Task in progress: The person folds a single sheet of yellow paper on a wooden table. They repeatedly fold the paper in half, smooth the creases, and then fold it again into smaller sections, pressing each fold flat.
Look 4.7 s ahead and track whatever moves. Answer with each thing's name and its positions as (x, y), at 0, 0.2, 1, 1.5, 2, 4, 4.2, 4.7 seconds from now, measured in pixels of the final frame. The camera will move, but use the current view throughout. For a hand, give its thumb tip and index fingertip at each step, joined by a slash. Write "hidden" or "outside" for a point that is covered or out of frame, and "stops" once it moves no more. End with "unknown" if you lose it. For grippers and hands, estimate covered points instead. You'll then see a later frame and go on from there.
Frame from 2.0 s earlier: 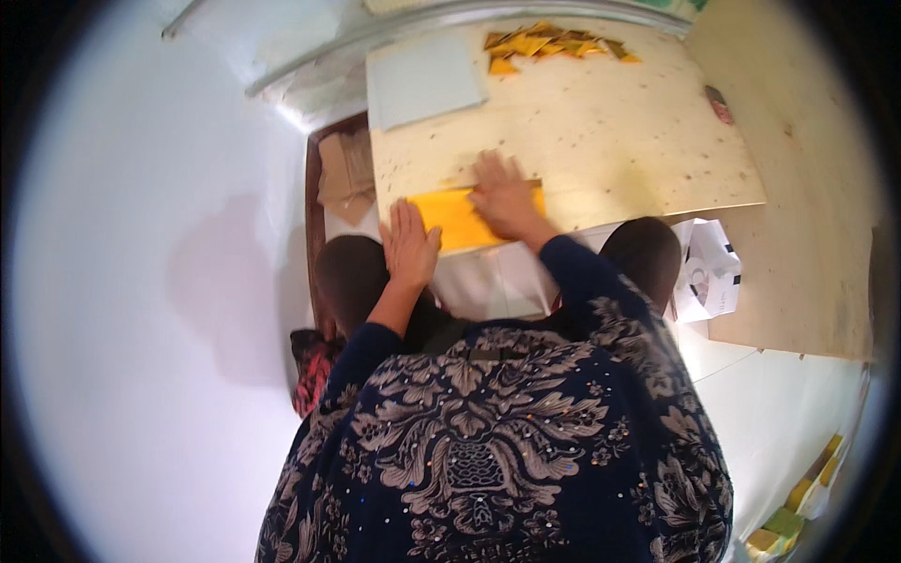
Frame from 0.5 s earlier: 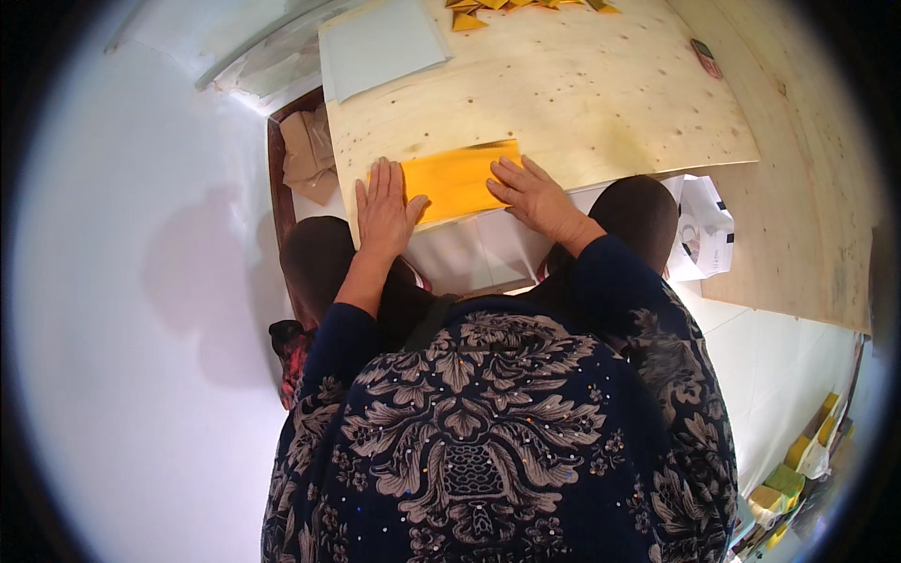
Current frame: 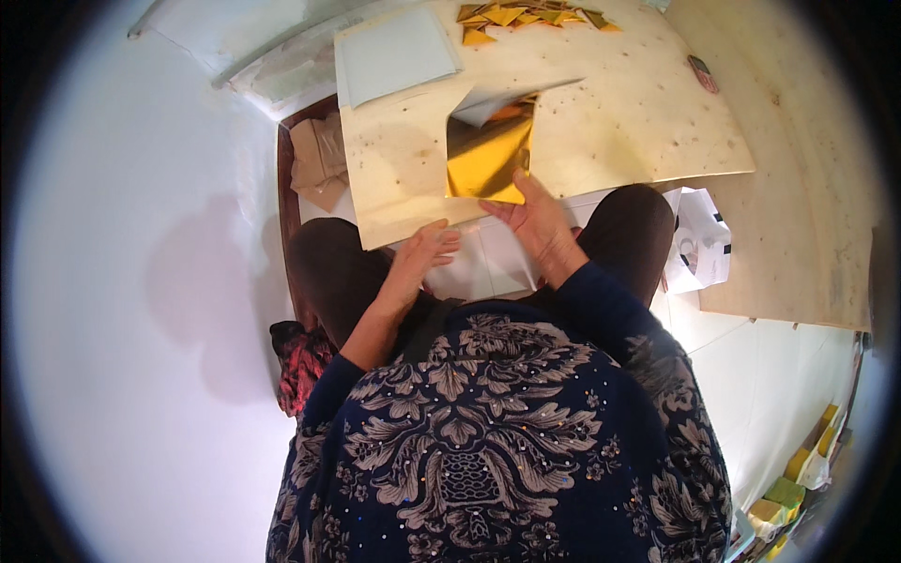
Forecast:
gold foil paper sheet: (490, 148) (493, 139) (446, 187) (433, 193) (428, 191) (511, 213) (530, 224) (556, 234)
left hand: (433, 229)/(449, 225) (463, 197)/(476, 194) (387, 192)/(373, 179) (388, 200)/(368, 177) (463, 174)/(436, 151) (476, 191)/(491, 182) (490, 202)/(508, 186) (507, 164)/(503, 147)
right hand: (517, 173)/(502, 166) (503, 198)/(486, 191) (507, 193)/(513, 186) (480, 173)/(476, 155) (443, 184)/(440, 153) (564, 214)/(571, 161) (598, 198)/(605, 166) (614, 210)/(610, 201)

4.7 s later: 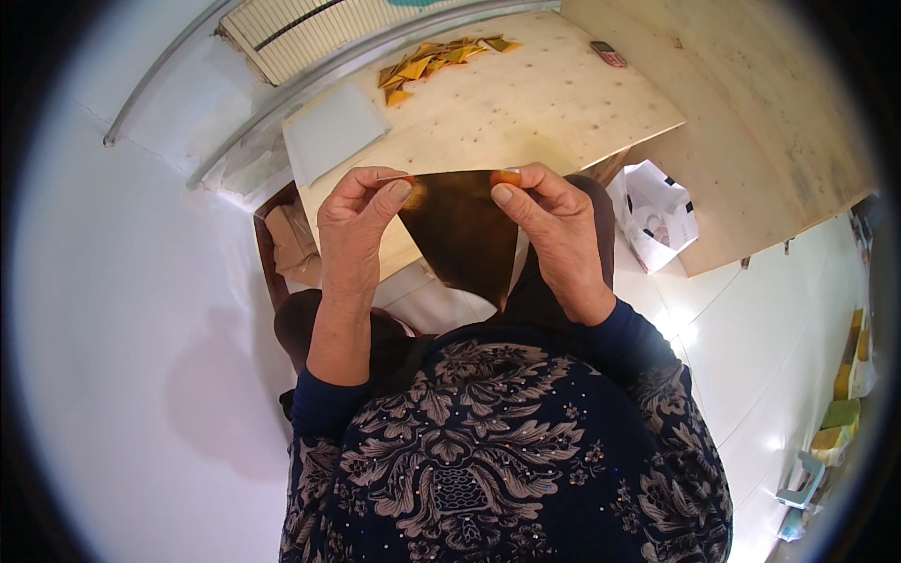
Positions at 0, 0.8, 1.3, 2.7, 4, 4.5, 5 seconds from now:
gold foil paper sheet: (459, 228) (493, 226) (493, 224) (399, 210) (414, 206) (395, 222) (392, 233)
left hand: (403, 187)/(400, 176) (428, 184)/(421, 168) (456, 182)/(449, 148) (274, 176)/(279, 168) (294, 209)/(295, 203) (340, 227)/(334, 231) (432, 212)/(418, 189)
right hand: (497, 190)/(495, 186) (556, 167)/(547, 159) (501, 182)/(501, 175) (501, 215)/(509, 203) (507, 151)/(500, 161) (434, 176)/(441, 175) (437, 181)/(446, 168)

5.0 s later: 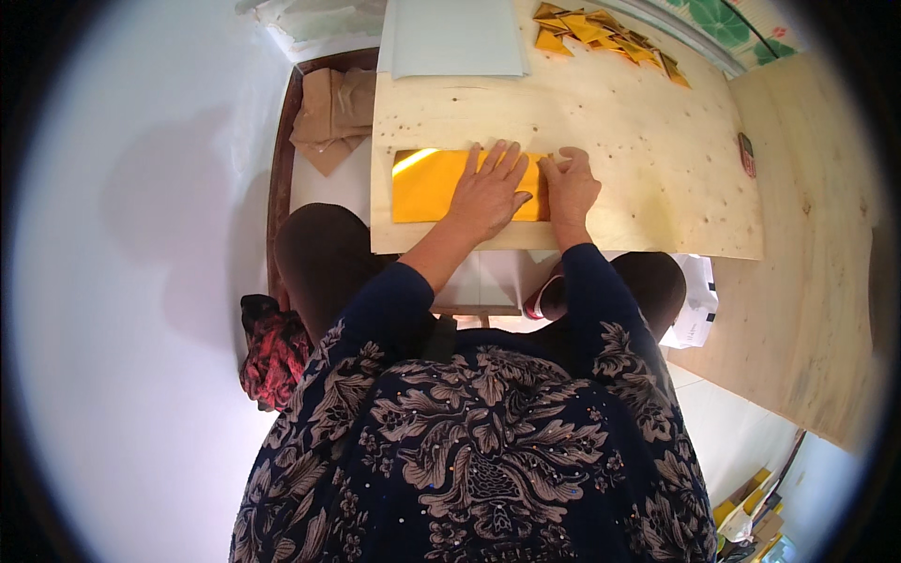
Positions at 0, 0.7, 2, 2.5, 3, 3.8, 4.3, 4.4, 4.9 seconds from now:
gold foil paper sheet: (462, 184) (472, 186) (459, 189) (467, 190) (463, 189) (467, 193) (470, 193) (473, 195) (471, 209)
left hand: (521, 194)/(520, 158) (495, 181)/(481, 140) (431, 184)/(407, 142) (484, 179)/(458, 136) unknown
right hand: (542, 161)/(559, 155) (501, 155)/(507, 132) (470, 191)/(491, 153) unknown

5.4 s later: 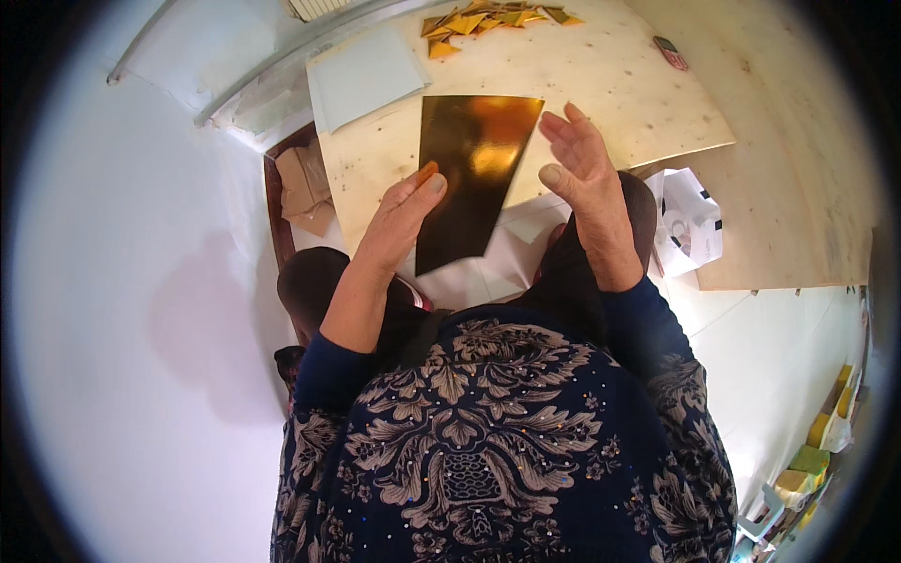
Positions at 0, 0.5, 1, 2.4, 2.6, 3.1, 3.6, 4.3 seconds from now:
gold foil paper sheet: (472, 176) (490, 221) (502, 227) (545, 232) (550, 234) (541, 230) (541, 225) (473, 229)
left hand: (435, 179)/(442, 171) (450, 183)/(452, 160) (451, 169)/(454, 153) (472, 169)/(470, 147) (467, 165)/(468, 150) (451, 163)/(452, 151) (451, 170)/(446, 155) (434, 171)/(434, 161)
right hand: (536, 168)/(560, 113) (526, 169)/(527, 159) (515, 215)/(556, 118) (612, 178)/(599, 161) (630, 177)/(614, 158) (616, 183)/(622, 161) (618, 178)/(617, 172) (511, 235)/(522, 212)

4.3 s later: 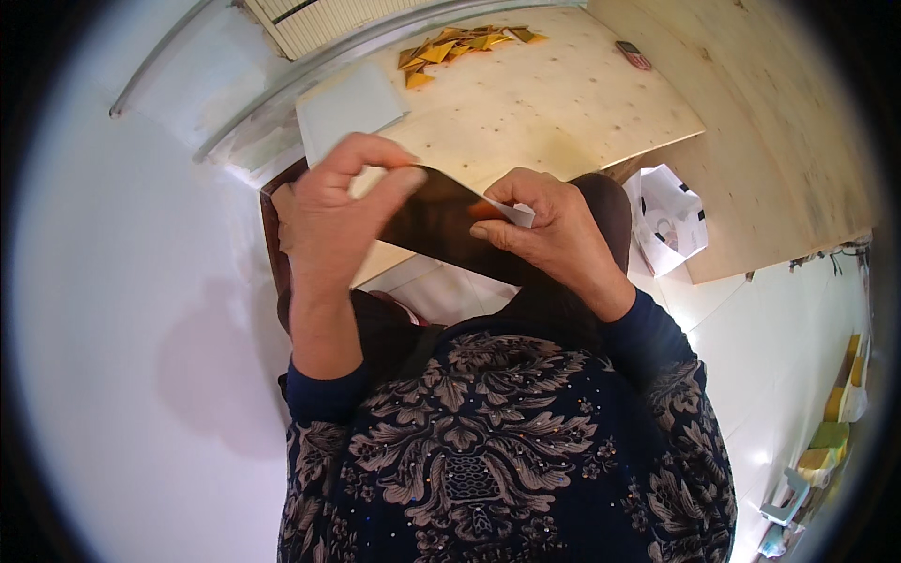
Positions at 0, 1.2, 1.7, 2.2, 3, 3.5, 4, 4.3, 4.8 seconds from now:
gold foil paper sheet: (443, 225) (409, 193) (397, 201) (409, 212) (402, 217) (402, 218) (415, 210) (415, 209) (401, 217)
left hand: (405, 177)/(404, 168) (260, 201)/(254, 191) (272, 206)/(271, 200) (344, 215)/(337, 215) (435, 214)/(426, 186) (381, 226)/(349, 211) unknown
right hand: (479, 229)/(488, 208) (529, 156)/(519, 147) (503, 140)/(496, 143) (451, 171)/(460, 161) (414, 209)/(414, 182) (423, 212)/(419, 186) (441, 212)/(442, 180) (375, 183)/(388, 153) (415, 209)/(412, 180)

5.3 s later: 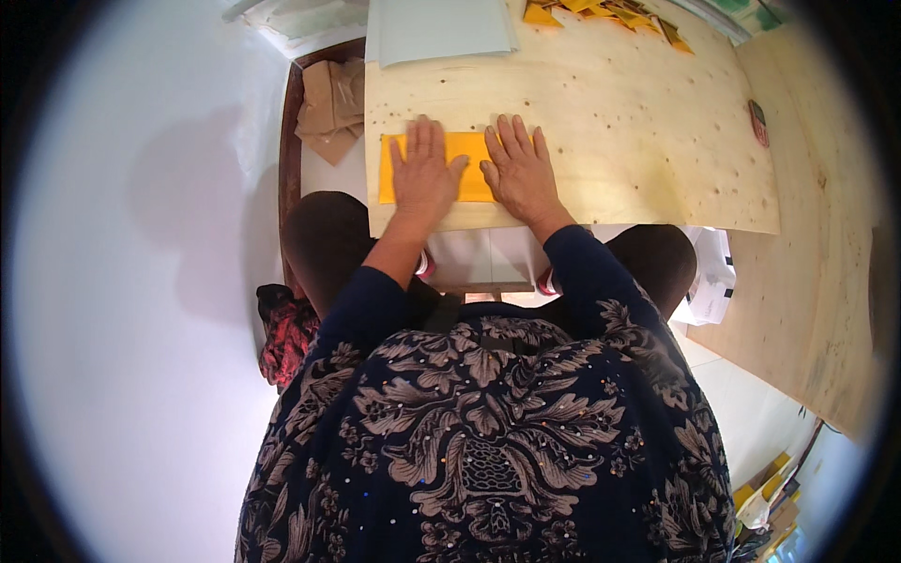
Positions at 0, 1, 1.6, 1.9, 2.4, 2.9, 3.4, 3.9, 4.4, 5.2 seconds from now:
gold foil paper sheet: (463, 166) hidden (449, 188) (452, 186) (457, 185) (455, 182) (465, 184) (474, 175) (461, 170) (448, 157)

